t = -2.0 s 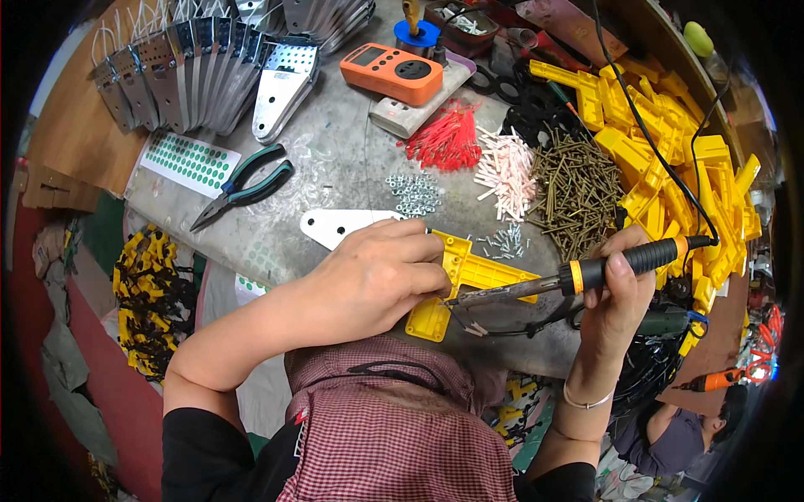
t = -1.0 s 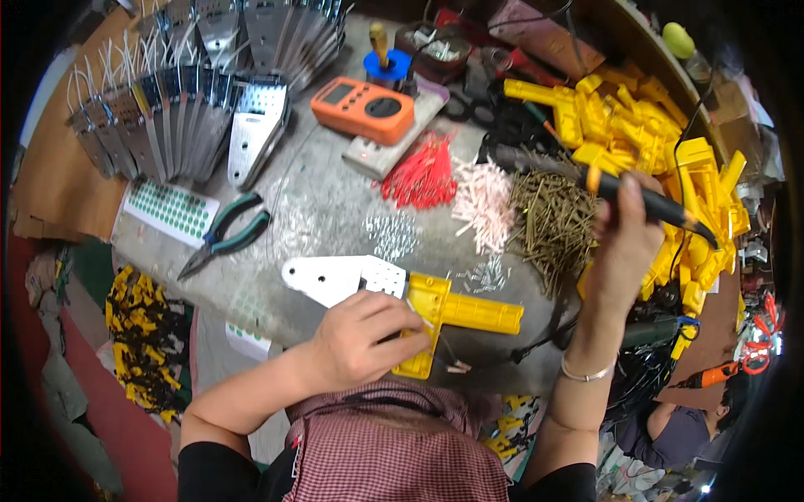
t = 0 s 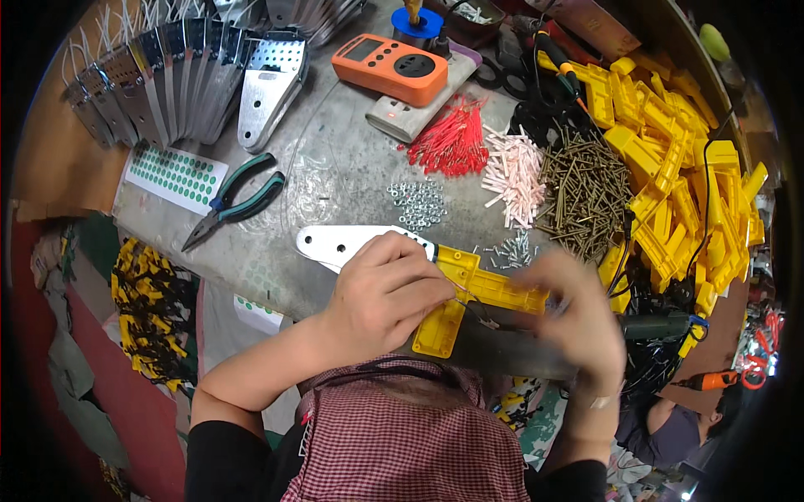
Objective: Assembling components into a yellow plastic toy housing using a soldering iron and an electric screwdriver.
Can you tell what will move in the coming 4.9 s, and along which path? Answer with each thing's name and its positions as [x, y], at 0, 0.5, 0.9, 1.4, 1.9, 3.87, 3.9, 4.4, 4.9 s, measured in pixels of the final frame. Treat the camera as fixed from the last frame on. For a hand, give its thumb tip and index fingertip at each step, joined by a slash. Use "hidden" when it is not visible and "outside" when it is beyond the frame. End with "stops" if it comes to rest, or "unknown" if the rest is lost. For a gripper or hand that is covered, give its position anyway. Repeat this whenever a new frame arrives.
yellow housing with metal heating plate: [440, 265] [440, 269] [447, 285] [442, 282] [449, 285] [462, 266] [462, 266] [462, 266] [427, 282]
left hand: [434, 300]/[447, 290] [437, 309]/[452, 297] [456, 283]/[472, 259] [447, 300]/[454, 288] [439, 306]/[448, 292] [506, 308]/[528, 283] [529, 312]/[552, 287] [603, 269]/[545, 187] [438, 371]/[457, 325]
right hand: [520, 299]/[525, 282] [490, 314]/[499, 311] [491, 314]/[493, 318] [491, 303]/[497, 306] [459, 334]/[462, 326] [551, 259]/[517, 305] [555, 245]/[520, 292] [611, 250]/[622, 225] [464, 310]/[448, 292]

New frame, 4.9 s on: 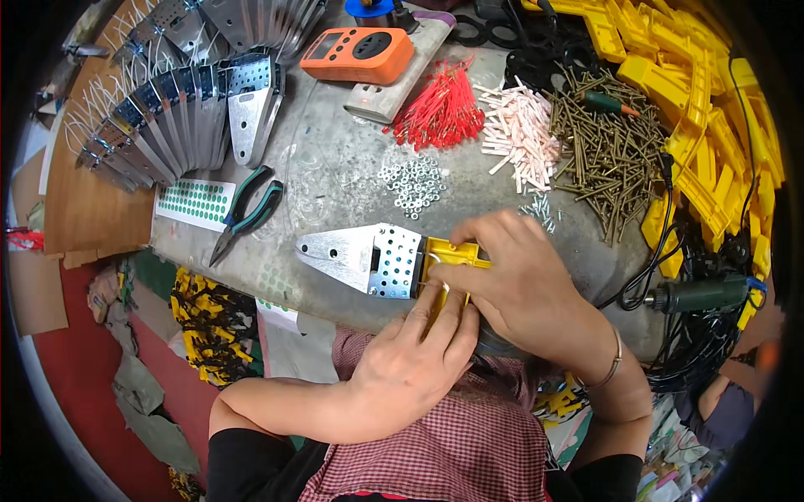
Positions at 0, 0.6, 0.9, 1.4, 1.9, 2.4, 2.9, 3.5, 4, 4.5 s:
yellow plastic housing cover: hidden hidden hidden hidden hidden hidden [695, 150] [667, 289] [530, 299] [469, 284]
black power cord: [631, 286] [618, 309] [619, 288] [638, 269] [635, 262] [631, 269] [632, 273] [564, 282] [632, 269] [638, 270]
left hand: [454, 358]/[467, 307] [443, 337]/[459, 298] [440, 309]/[486, 308] [442, 300]/[480, 272] [441, 306]/[481, 273] [438, 308]/[477, 276] [445, 312]/[483, 278] [455, 313]/[484, 278] [460, 329]/[475, 295] [458, 349]/[481, 330]
right hand: [468, 290]/[449, 272] [593, 337]/[592, 308] [570, 316]/[575, 297] [568, 290]/[578, 277] [562, 288]/[568, 280] [687, 203]/[701, 182] [694, 206]/[709, 187] [623, 266]/[617, 243] [515, 284]/[529, 246] [500, 296]/[493, 259]

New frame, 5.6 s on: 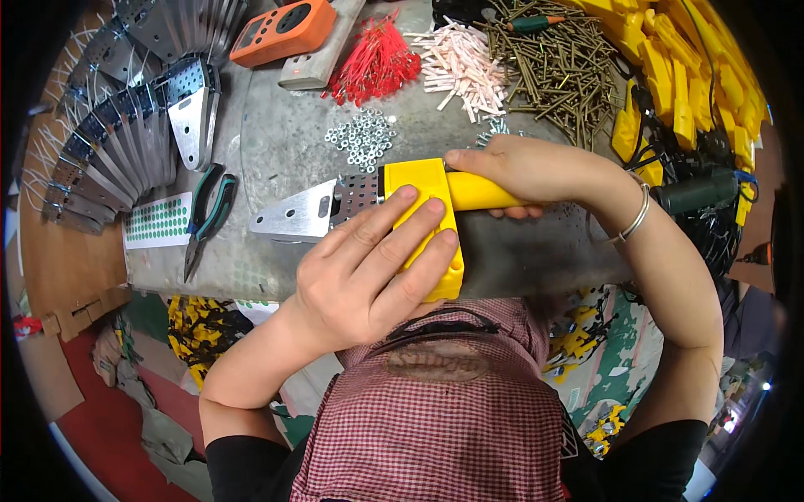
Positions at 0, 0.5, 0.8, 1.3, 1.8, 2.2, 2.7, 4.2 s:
yellow housing with metal heating plate: [383, 203] [389, 231] [399, 234] [408, 239] [408, 239] [408, 239] [417, 241] [406, 239]
yellow plastic housing cover: [433, 207] [430, 240] [440, 240] [449, 244] stops
small silver screw: hidden hidden hidden hidden [539, 200] [539, 217] stops
small silver screw: hidden hidden hidden hidden [461, 153] hidden hidden [433, 208]
left hand: [442, 284]/[447, 232] [437, 320]/[453, 265] [468, 320]/[471, 263] [426, 245]/[427, 204] [432, 171]/[433, 160] [424, 218]/[432, 200] [423, 222]/[432, 206] [419, 358]/[413, 346]
right hand: [445, 160]/[496, 210] [486, 199]/[511, 198] [529, 145]/[526, 132] [524, 167]/[521, 157] [550, 194]/[543, 187] [552, 216]/[549, 209] [550, 258]/[547, 249] [466, 348]/[479, 339]

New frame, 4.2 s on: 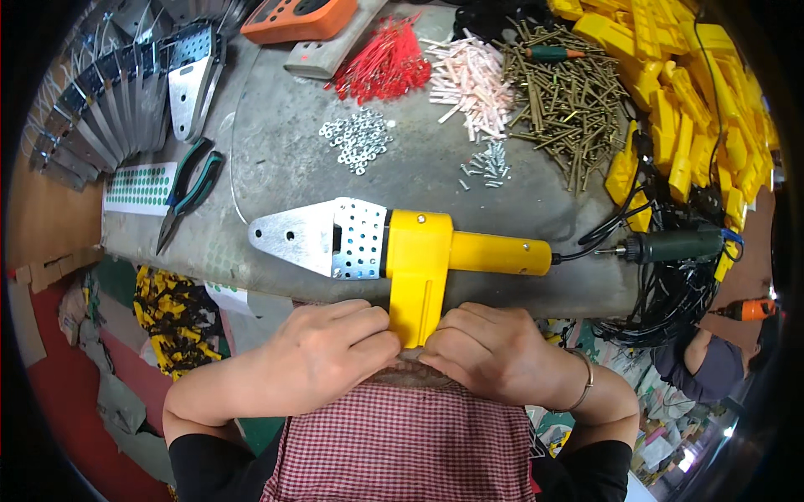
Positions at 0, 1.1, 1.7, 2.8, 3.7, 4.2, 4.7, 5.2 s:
yellow housing with metal heating plate: [389, 245] [399, 245] [399, 245] [415, 248] [425, 244] [420, 241] [419, 240] [397, 241]
yellow plastic housing cover: [431, 257] [435, 260] [435, 260] [452, 268] [464, 259] [459, 257] [456, 258] [443, 257]
dark green electric screwdriver: [672, 246] [672, 246] [672, 246] [672, 246] [678, 244] [691, 300] stops
long brass screw: hidden [590, 102] [481, 274] [464, 261] hidden hidden hidden hidden
left hand: [385, 366]/[381, 354] [398, 243]/[412, 222] [446, 219]/[511, 185] [460, 266]/[489, 242] [456, 236]/[488, 237] [462, 201]/[469, 191] [466, 237]/[493, 235] [484, 258]/[476, 231]
right hand: [432, 362]/[447, 356] [584, 116]/[583, 105] [502, 288]/[512, 276] [475, 267]/[481, 254] [659, 228]/[690, 248] [709, 298]/[717, 256] [688, 292]/[687, 234] [691, 299]/[688, 233]

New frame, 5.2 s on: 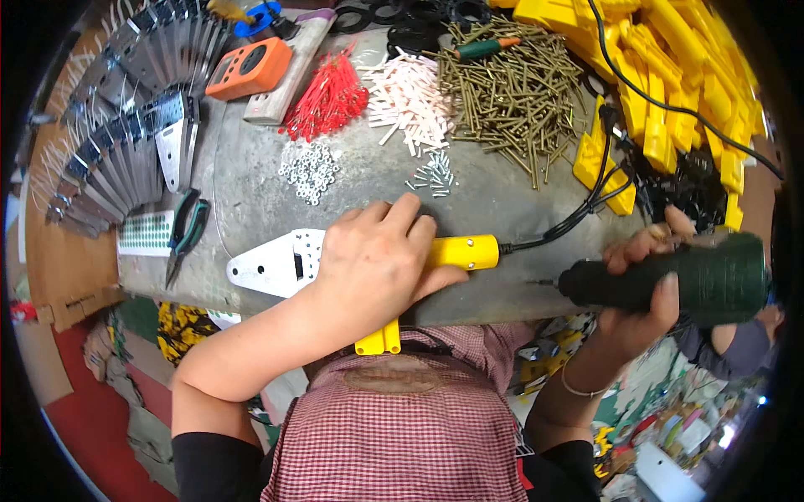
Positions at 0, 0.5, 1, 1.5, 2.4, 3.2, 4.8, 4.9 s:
yellow housing with metal heating plate: [352, 260] [359, 263] [362, 262] [366, 262] [378, 261] [400, 263] [371, 221] [373, 220]
yellow plastic housing cover: [396, 270] [384, 260] [384, 256] [380, 253] [400, 262] [411, 258] [386, 220] [386, 217]
dark green electric screwdriver: [666, 281] [562, 264] [558, 296] [572, 291] [469, 322] [339, 242] [371, 392] [448, 404]
left hand: [442, 266]/[423, 242] [459, 282]/[455, 247] [456, 277]/[456, 250] [450, 274]/[454, 256] [407, 354]/[424, 306] [429, 349]/[442, 307] [427, 301]/[432, 266] [425, 290]/[434, 271]
right hand: [672, 282]/[669, 205] [652, 352]/[620, 201] [651, 429]/[654, 247] [677, 363]/[662, 254] outside/[649, 272] [368, 261]/[344, 206] outside/[432, 383] outside/[549, 466]

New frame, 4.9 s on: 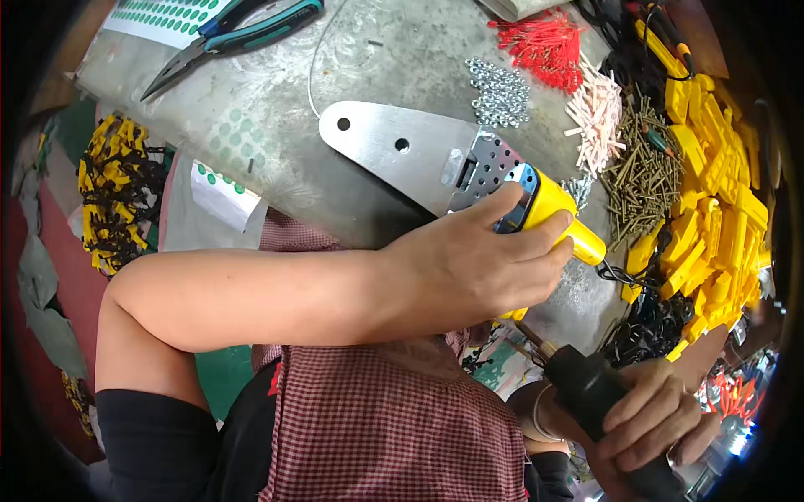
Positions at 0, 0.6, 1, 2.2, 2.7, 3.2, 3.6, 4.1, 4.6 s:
yellow housing with metal heating plate: [521, 196] [520, 201] [495, 230] [468, 236] [470, 235] [479, 231] [474, 234] [465, 230] [479, 235]
yellow plastic housing cover: [551, 211] [546, 213] [525, 262] [498, 260] [500, 257] [511, 256] [505, 260] [497, 252] [510, 259]
dark green electric screwdriver: [618, 420] [601, 409] [660, 333] [618, 294] [611, 285] [615, 278] [627, 284] [602, 322] [601, 323]
left hand: [517, 289]/[534, 276] [520, 288]/[532, 272] [467, 323]/[507, 230] [444, 284]/[480, 199] [453, 274]/[483, 193] [464, 278]/[507, 202] [456, 279]/[501, 203] [443, 268]/[483, 190] [455, 277]/[496, 196]
right hand: outside/[680, 446] [611, 473]/[642, 429] [705, 367]/[713, 317] [663, 313]/[659, 282] [656, 305]/[648, 275] [656, 297]/[650, 269] [672, 309]/[666, 273] [648, 343]/[644, 309] [644, 344]/[643, 309]

